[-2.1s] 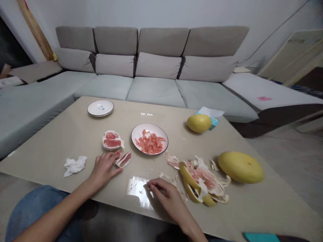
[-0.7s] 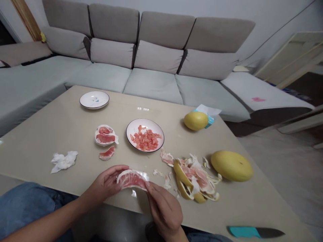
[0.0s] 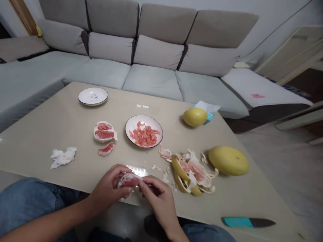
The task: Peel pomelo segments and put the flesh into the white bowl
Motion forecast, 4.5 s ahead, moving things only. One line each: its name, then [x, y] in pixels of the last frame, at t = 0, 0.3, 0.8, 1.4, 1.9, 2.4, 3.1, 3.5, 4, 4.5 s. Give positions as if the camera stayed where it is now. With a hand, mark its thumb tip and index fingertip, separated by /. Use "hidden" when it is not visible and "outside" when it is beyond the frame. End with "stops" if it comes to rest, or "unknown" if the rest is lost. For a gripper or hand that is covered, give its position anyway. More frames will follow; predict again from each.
pink pomelo segment with white membrane: [129, 181] [129, 182] [131, 193] [130, 197] [127, 190] [120, 180] [124, 179] [126, 176] [127, 178] [127, 180]
left hand: [133, 189]/[132, 175] [132, 189]/[132, 178] [133, 190]/[137, 184] [132, 190]/[141, 188] [133, 195]/[137, 183] [122, 171]/[129, 168] [124, 169]/[126, 168] [129, 178]/[126, 165] [129, 181]/[126, 167] [130, 180]/[128, 172]
right hand: [139, 182]/[136, 183] [138, 183]/[137, 187] [139, 186]/[142, 194] [141, 186]/[140, 181] [151, 178]/[146, 182] [171, 166]/[169, 162] [137, 187]/[137, 175] [138, 189]/[133, 184] [139, 191]/[133, 187] [143, 190]/[139, 194]

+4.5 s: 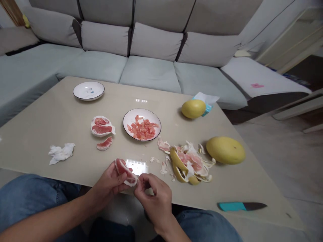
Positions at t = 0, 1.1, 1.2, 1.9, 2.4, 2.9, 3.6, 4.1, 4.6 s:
pink pomelo segment with white membrane: [126, 172] [117, 163] [119, 163] [123, 170] [126, 176] [125, 173] [125, 166] [117, 156] [123, 164]
left hand: [128, 173]/[126, 165] [121, 166]/[114, 154] [124, 169]/[117, 155] [130, 173]/[128, 165] [131, 179]/[135, 170] [129, 177]/[133, 169] [125, 169]/[126, 159] [116, 154]/[119, 150] [120, 161]/[127, 159]
right hand: [141, 181]/[138, 185] [147, 169]/[143, 168] [144, 173]/[138, 172] [154, 167]/[148, 161] [144, 176]/[140, 179] [142, 176]/[137, 171] [144, 169]/[143, 175] [174, 159]/[170, 150] [196, 157]/[193, 151]

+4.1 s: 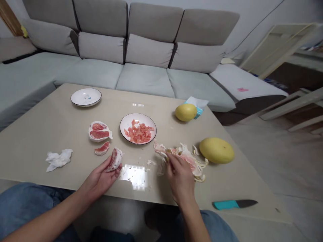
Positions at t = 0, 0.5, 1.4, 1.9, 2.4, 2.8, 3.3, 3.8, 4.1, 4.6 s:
pink pomelo segment with white membrane: [115, 160] [121, 168] [129, 177] [127, 179] [129, 176] [125, 177] [126, 174] [130, 184] [127, 183] [125, 176]
left hand: [113, 158]/[117, 154] [118, 165]/[125, 163] [131, 180]/[137, 171] [125, 178]/[135, 176] [129, 179]/[136, 173] [132, 191]/[131, 182] [125, 181]/[131, 169] [129, 195]/[135, 175] [130, 195]/[132, 182] [125, 185]/[128, 174]
right hand: [169, 160]/[165, 153] [189, 158]/[187, 152] [138, 181]/[138, 191] [158, 169]/[156, 178] [137, 179]/[136, 173] [141, 175]/[138, 173] [175, 157]/[174, 157] [134, 186]/[136, 186] [135, 185]/[135, 191] [132, 183]/[133, 177]

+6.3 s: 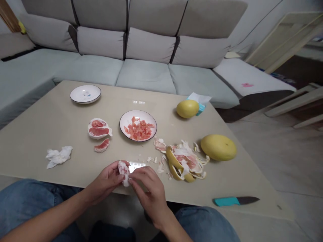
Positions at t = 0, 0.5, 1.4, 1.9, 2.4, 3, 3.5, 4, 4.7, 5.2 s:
left hand: [125, 176]/[129, 165] [122, 171]/[126, 163] [120, 172]/[126, 161] [123, 176]/[127, 167] [117, 163]/[120, 162] [124, 177]/[122, 167] [127, 180]/[123, 171] [127, 180]/[123, 173] [128, 181]/[123, 171] [119, 170]/[118, 161]
right hand: [133, 180]/[129, 177] [140, 177]/[137, 181] [163, 160]/[161, 161] [134, 185]/[129, 188] [158, 162]/[155, 162] [134, 180]/[131, 175] [136, 182]/[131, 178] [136, 180]/[132, 181] [136, 181]/[131, 182] [155, 164]/[152, 164]

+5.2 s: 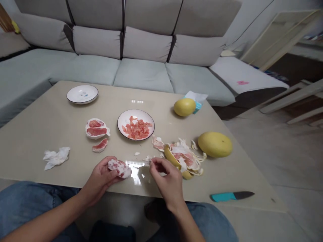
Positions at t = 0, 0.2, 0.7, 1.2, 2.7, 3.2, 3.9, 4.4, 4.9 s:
left hand: [118, 169]/[117, 161] [117, 165]/[118, 161] [121, 169]/[123, 164] [125, 172]/[124, 169] [121, 179]/[121, 167] [114, 163]/[115, 159] [115, 160]/[121, 162] [117, 164]/[119, 165] [122, 175]/[121, 165]
right hand: [153, 163]/[150, 162] [153, 162]/[149, 161] [135, 181]/[129, 176] [131, 182]/[128, 183] [134, 181]/[131, 183] [145, 167]/[142, 167] [132, 179]/[129, 172] [134, 176]/[129, 177] [146, 167]/[142, 162]

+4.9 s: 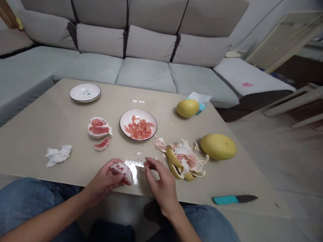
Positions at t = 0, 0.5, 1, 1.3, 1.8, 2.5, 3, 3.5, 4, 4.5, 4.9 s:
pink pomelo segment with white membrane: [123, 172] [122, 174] [123, 178] [126, 180] [124, 180] [120, 180] [121, 178] [130, 178] [128, 182] [126, 178] [128, 175]
left hand: [124, 174]/[122, 164] [127, 182]/[125, 167] [129, 185]/[130, 173] [131, 189]/[132, 177] [129, 193]/[130, 175] [126, 188]/[126, 170] [129, 180]/[130, 171] [133, 181]/[135, 167] [133, 182]/[134, 172] [130, 177]/[132, 165] [131, 179]/[133, 166]
right hand: [149, 167]/[144, 162] [151, 165]/[148, 162] [135, 184]/[129, 180] [136, 183]/[134, 187] [151, 170]/[146, 170] [162, 159]/[158, 157] [145, 168]/[142, 164] [136, 176]/[132, 170] [138, 180]/[136, 184] [151, 165]/[148, 166] [138, 176]/[134, 172]

